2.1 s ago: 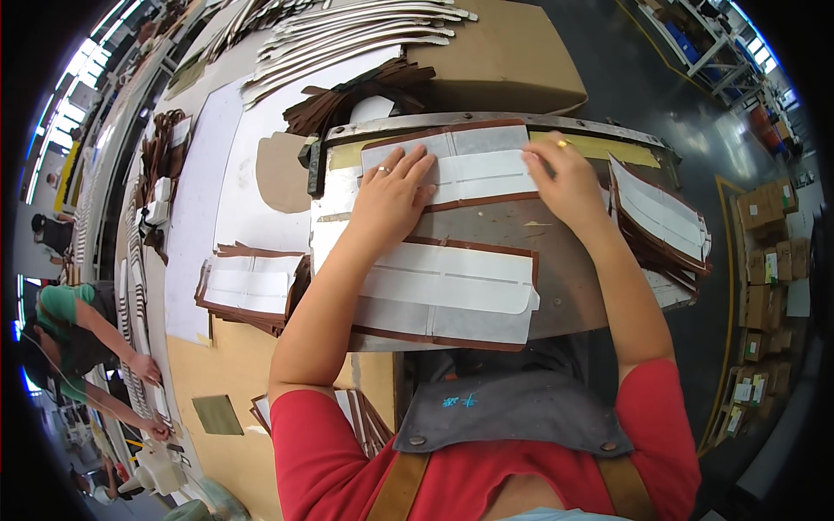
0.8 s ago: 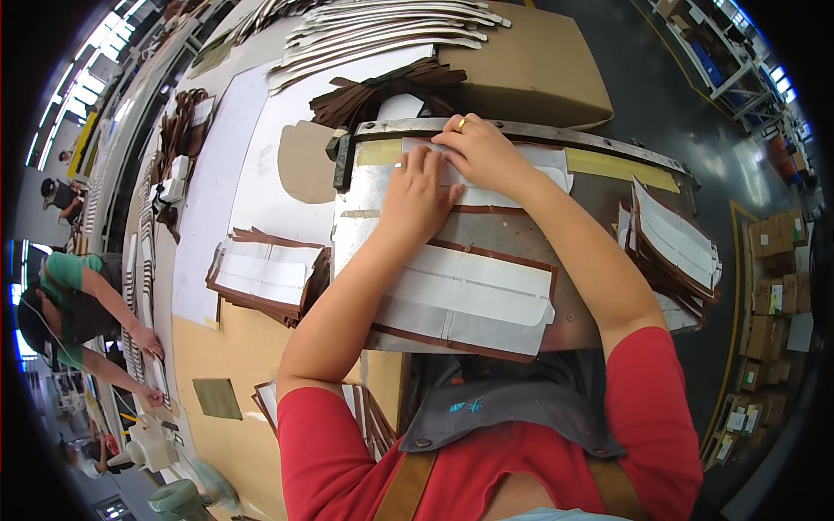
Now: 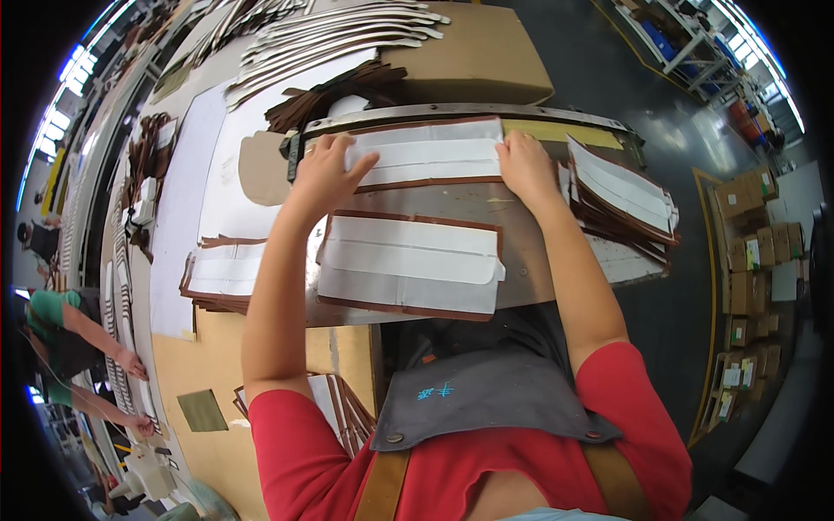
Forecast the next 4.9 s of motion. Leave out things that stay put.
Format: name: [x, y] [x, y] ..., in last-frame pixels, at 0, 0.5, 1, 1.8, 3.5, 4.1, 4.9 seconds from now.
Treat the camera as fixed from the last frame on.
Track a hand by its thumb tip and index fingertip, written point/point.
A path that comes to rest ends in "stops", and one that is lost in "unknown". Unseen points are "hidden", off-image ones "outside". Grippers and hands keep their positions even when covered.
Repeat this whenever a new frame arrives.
brown leather panel with white lining: [424, 154] [621, 186] stops
brown leather panel with white lining: [409, 264] [426, 236] [430, 235] [436, 160] [434, 170] [436, 182] [419, 151]
left hand: [373, 166]/[357, 145] [437, 268]/[438, 230] [438, 302]/[452, 276] [399, 168]/[393, 141] [385, 165]/[370, 147] [396, 149]/[381, 112] [406, 179]/[402, 158]
right hand: [500, 141]/[510, 143] [682, 189]/[687, 183] [449, 189]/[447, 181] [479, 144]/[478, 129] [405, 151]/[399, 139] [396, 124]/[392, 123] [467, 148]/[466, 136]

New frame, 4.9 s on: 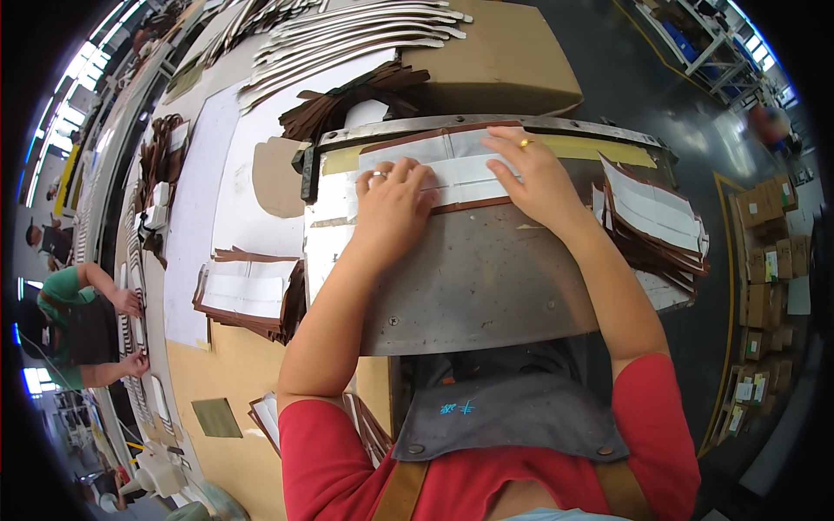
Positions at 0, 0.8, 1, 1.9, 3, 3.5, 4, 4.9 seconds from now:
brown leather panel with white lining: [446, 168] [455, 174] [456, 176] [462, 173] [637, 203] [644, 180] [645, 198] [641, 204]
left hand: [431, 196]/[427, 172] [434, 184]/[428, 155] [433, 188]/[428, 159] [420, 170]/[397, 143] [562, 331]/[575, 306] [626, 283]/[640, 249] [595, 253]/[594, 208] [611, 261]/[615, 223]
right hand: [497, 165]/[496, 151] [504, 179]/[499, 151] [499, 174]/[494, 149] [504, 149]/[506, 145] [658, 212]/[660, 189] [668, 218]/[667, 211] [663, 228]/[664, 225] [659, 229]/[662, 226]

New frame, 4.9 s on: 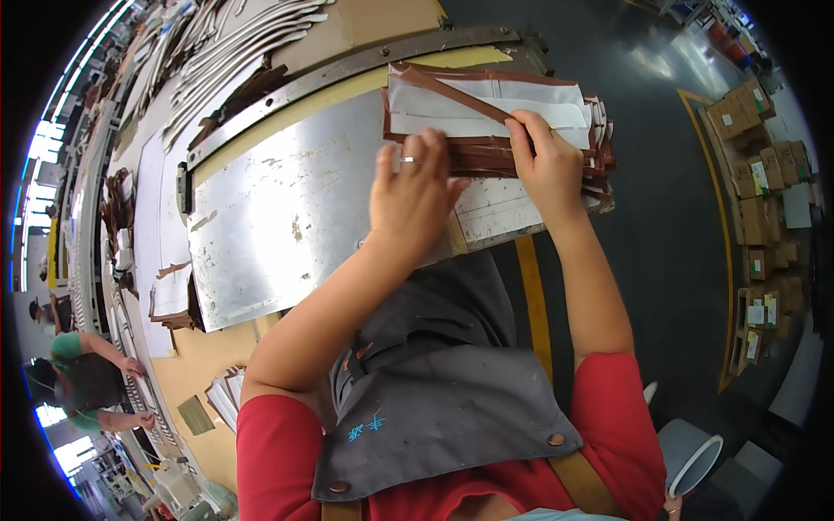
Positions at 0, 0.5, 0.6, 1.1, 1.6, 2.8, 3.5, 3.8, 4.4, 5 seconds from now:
brown leather panel with white lining: [469, 102] [476, 102] [490, 110] hidden hidden hidden hidden hidden hidden hidden
stack of folded-edge lined leather panels: [495, 126] [498, 124] [495, 127] [485, 209] [186, 374] [170, 300] stops
bunch of brown-bordered lined leather panels: hidden hidden hidden [288, 417] [288, 417] [288, 417] [282, 433] [281, 427] [195, 308] [248, 271]
left hand: [459, 180]/[441, 134] [434, 182]/[409, 151] [413, 205]/[396, 179] [492, 263]/[496, 246] [174, 391]/[177, 370] [298, 464]/[303, 472] [288, 458]/[280, 451] [277, 458]/[279, 451] [246, 469]/[167, 404] [222, 323]/[198, 298]
right hand: [511, 122]/[516, 117] [510, 122]/[514, 119] [507, 120]/[512, 114] [489, 155]/[499, 137] [181, 343]/[165, 301] [293, 441]/[279, 438] [299, 435]/[285, 433] [298, 440]/[282, 436] [296, 341]/[268, 294] [249, 268]/[246, 243]

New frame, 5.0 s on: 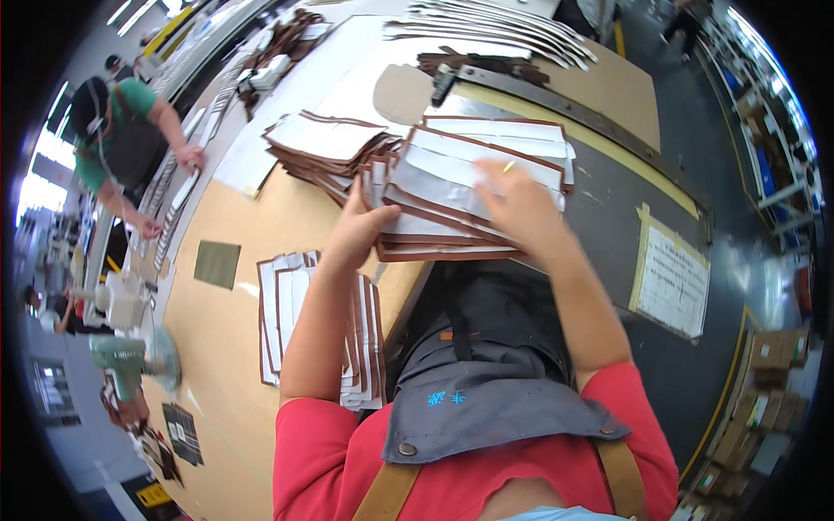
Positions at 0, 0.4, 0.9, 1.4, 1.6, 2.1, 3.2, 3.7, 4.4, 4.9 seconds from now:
brown leather panel with white lining: [476, 176] [489, 194] [576, 163] [572, 156] [576, 159] [575, 157] [576, 164] [579, 163] [570, 154] [614, 117]
left hand: [396, 209]/[377, 170] [467, 147]/[464, 127] [515, 127]/[509, 128] [547, 154]/[553, 131] [552, 155]/[558, 133] [549, 152]/[553, 131] [529, 134]/[529, 122] [545, 119]/[540, 99] [542, 94]/[539, 99] [527, 64]/[525, 47]
right hand: [479, 195]/[483, 175] [545, 192]/[548, 185] [629, 150]/[629, 151] [615, 174]/[616, 158] [618, 177]/[619, 161] [618, 181]/[621, 165] [555, 138]/[548, 123] [590, 141]/[591, 142] [598, 134]/[597, 140] [625, 149]/[619, 155]

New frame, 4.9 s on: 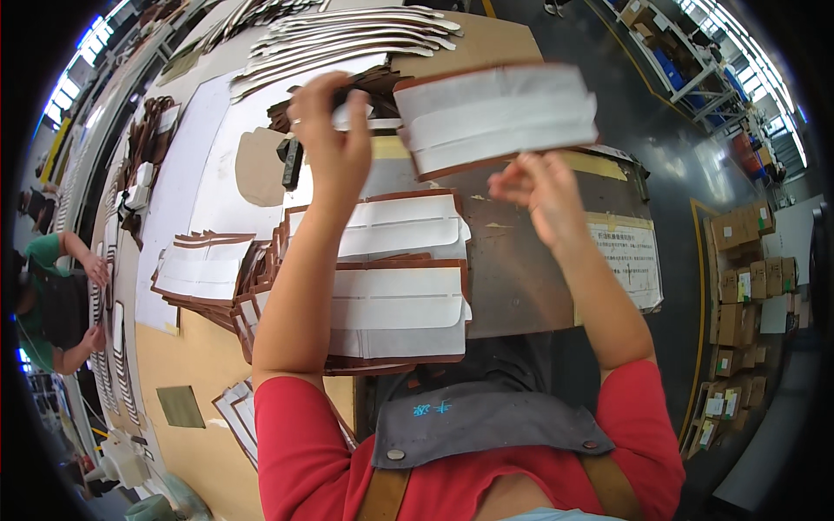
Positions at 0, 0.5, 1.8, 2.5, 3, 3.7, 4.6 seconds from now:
brown leather panel with white lining: [495, 117] [452, 170] [457, 168] [453, 168] [454, 176] [456, 171] [476, 186]
left hand: [364, 102]/[354, 81] [420, 183]/[418, 155] [422, 180]/[421, 149] [421, 177]/[423, 148] [419, 181]/[420, 156] [412, 170]/[403, 140] [393, 175]/[380, 154]
right hand: [519, 153]/[513, 163] [500, 178]/[495, 160] unknown

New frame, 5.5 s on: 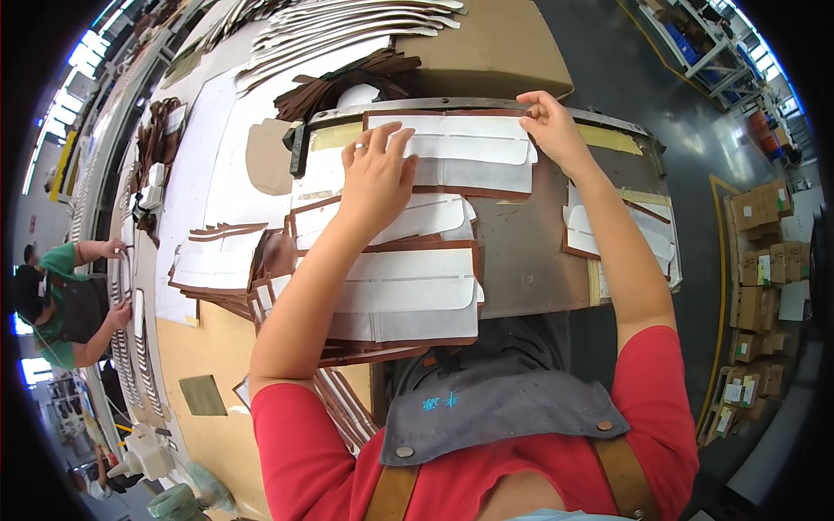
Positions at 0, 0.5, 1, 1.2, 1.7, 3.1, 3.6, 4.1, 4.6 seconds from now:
brown leather panel with white lining: [450, 154] [447, 153] [453, 150] [454, 151] [454, 153] [464, 160] [473, 166] [473, 160] [457, 156]
left hand: [410, 157]/[411, 131] [419, 161]/[417, 131] [420, 157]/[420, 128] [419, 159]/[414, 131] [422, 157]/[415, 132] [404, 147]/[392, 115] [399, 145]/[400, 112] [407, 134]/[398, 111] [396, 119]/[382, 103]
right hand: [519, 118]/[516, 101] [509, 145]/[505, 126] [514, 149]/[508, 130] [515, 150]/[509, 130] [520, 151]/[511, 132] [551, 123]/[545, 106] [424, 128]/[415, 114] [406, 114]/[411, 118] [448, 111]/[451, 113]

